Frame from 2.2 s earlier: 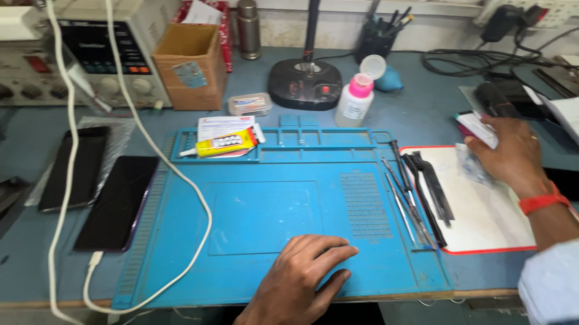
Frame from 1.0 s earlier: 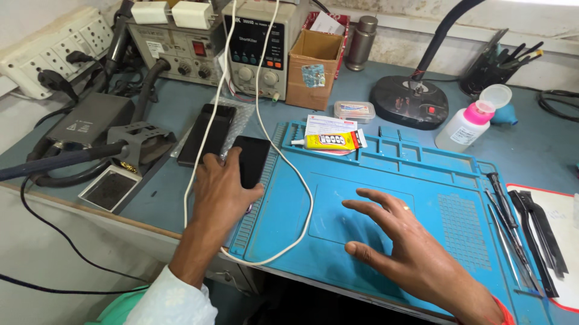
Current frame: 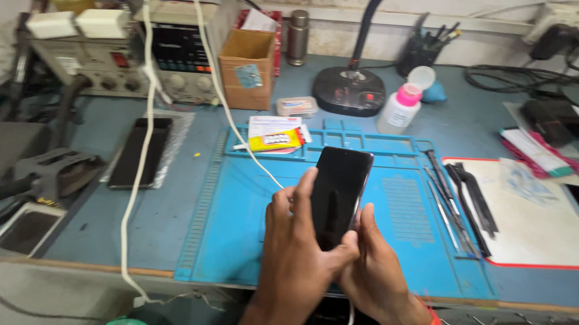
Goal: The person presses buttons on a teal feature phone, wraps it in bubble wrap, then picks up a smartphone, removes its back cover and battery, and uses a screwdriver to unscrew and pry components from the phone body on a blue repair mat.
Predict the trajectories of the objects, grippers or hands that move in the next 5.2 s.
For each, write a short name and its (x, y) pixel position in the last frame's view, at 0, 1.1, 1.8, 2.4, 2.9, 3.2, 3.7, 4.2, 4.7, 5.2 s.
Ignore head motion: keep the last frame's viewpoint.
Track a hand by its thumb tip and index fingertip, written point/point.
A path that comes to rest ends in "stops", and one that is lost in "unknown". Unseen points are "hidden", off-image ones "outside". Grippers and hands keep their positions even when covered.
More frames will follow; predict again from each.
purple smartphone: (337, 199) (374, 213) (351, 213) (350, 221) stops
left hand: (353, 238)/(311, 166) (232, 306)/(233, 295) (323, 202)/(338, 185) (321, 211)/(335, 193) (321, 212)/(336, 194) (323, 214)/(335, 194) stops
right hand: (367, 207)/(322, 194) (405, 202)/(352, 191) (380, 208)/(341, 206) (381, 217)/(345, 212) (382, 221)/(347, 214) (382, 219)/(351, 216) (382, 219)/(349, 216) (381, 219)/(348, 217) (382, 220)/(349, 219) (382, 221)/(352, 220)

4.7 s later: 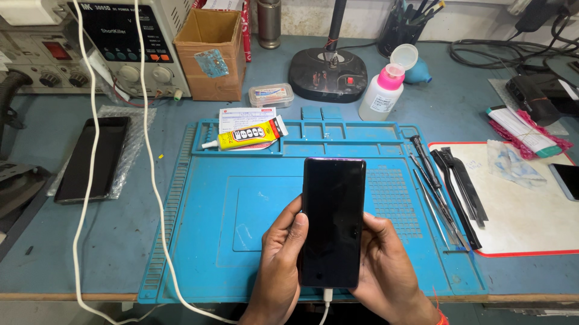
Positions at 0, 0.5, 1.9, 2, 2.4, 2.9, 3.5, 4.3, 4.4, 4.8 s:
purple smartphone: (332, 223) (333, 223) (323, 209) (318, 217) (323, 221) (330, 218) (349, 190) (347, 194) (346, 196) (362, 194)
left hand: (302, 214)/(318, 191) (303, 214)/(318, 192) (349, 260)/(301, 186) (338, 259)/(300, 185) (336, 260)/(309, 190) (341, 260)/(314, 192) (301, 243)/(297, 229) (296, 242)/(288, 234) (292, 246)/(285, 238) (211, 246)/(210, 233)
right hand: (366, 214)/(331, 215) (366, 215)/(334, 216) (348, 227)/(326, 199) (339, 235)/(326, 195) (339, 242)/(330, 192) (347, 233)/(336, 187) (363, 203)/(363, 156) (360, 204)/(363, 160) (360, 207)/(364, 162) (391, 199)/(363, 162)

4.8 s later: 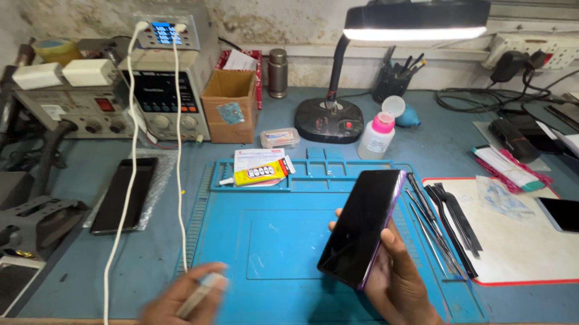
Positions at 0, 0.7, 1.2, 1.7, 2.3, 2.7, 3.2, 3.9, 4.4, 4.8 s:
purple smartphone: (363, 228) (336, 250) (323, 263) (325, 263) (314, 267) (327, 252) (317, 265) (323, 269) (338, 263) (338, 263)
purple phone back cover: hidden (339, 250) (329, 261) (333, 263) (357, 251) (400, 215) (395, 215) (381, 214) stops
white charging cable: (183, 230) (208, 233) stops
black precision screwdriver: (420, 198) (420, 198) (420, 198) (420, 198) (420, 198) (420, 198) (420, 198) (420, 198) (417, 195) (425, 185)
left hand: (223, 281)/(221, 267) (267, 283)/(240, 228) (328, 274)/(305, 205) (328, 282)/(306, 207) (310, 283)/(290, 206) (326, 280)/(291, 204) (300, 290)/(280, 215) (305, 307)/(303, 239) (316, 301)/(312, 225) (308, 296)/(305, 230)
right hand: (388, 232)/(363, 199) (340, 274)/(338, 215) (332, 291)/(325, 231) (330, 298)/(322, 228) (372, 259)/(345, 228) (413, 207)/(394, 205) (395, 207)/(390, 192) (400, 218)/(408, 188) (421, 196)/(431, 202) (434, 187)/(463, 144)

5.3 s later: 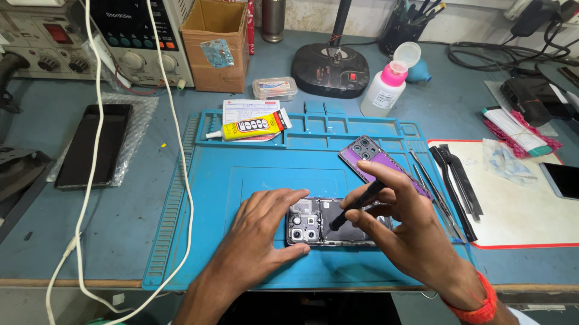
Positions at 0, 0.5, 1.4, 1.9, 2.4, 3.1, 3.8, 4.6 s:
black precision screwdriver: (357, 204) (352, 210) (374, 205) (368, 220) (372, 229) (379, 234) (394, 241) (391, 244)
left hand: (305, 255)/(305, 193) (308, 252)/(308, 199) (335, 229)/(317, 183) (338, 236)/(328, 178) (335, 239)/(332, 184) (332, 232)/(330, 180) (331, 237)/(331, 184) (321, 249)/(322, 196)
right hand: (351, 220)/(361, 166) (328, 222)/(324, 174) (325, 223)/(307, 176) (329, 221)/(312, 175) (333, 217)/(322, 169) (329, 223)/(324, 171) (335, 226)/(326, 172) (335, 223)/(329, 169)

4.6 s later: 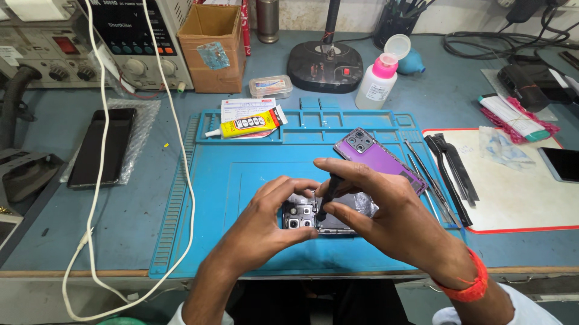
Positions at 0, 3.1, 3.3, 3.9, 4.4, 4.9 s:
black precision screwdriver: (327, 198) (332, 176) (333, 176) (340, 174) stops
right hand: (329, 213)/(320, 160) (342, 183)/(352, 181) (343, 183)/(354, 180) (353, 178)/(359, 176) stops

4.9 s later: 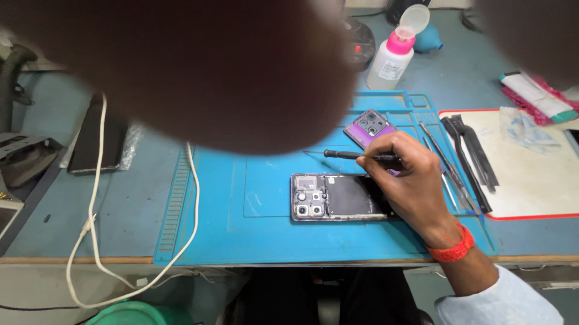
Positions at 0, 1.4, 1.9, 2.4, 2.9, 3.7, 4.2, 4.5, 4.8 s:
black precision screwdriver: (350, 155) (347, 145) (338, 142) (332, 144) (331, 144) (333, 138) (329, 137) (326, 139) (325, 135)
left hand: (283, 123)/outside (322, 236)/(311, 146) (321, 237)/(309, 146) (320, 237)/(308, 146) (319, 219)/(302, 144) (329, 177)/(333, 144) (325, 177)/(334, 137) (325, 177)/(329, 148) (323, 175)/(329, 143)
right hand: (361, 161)/(370, 156) (350, 142)/(347, 104) (337, 141)/(331, 99) (326, 146)/(312, 103) (329, 146)/(311, 105) (330, 144)/(311, 96) (327, 147)/(305, 95) (325, 148)/(306, 92) (318, 152)/(304, 94)

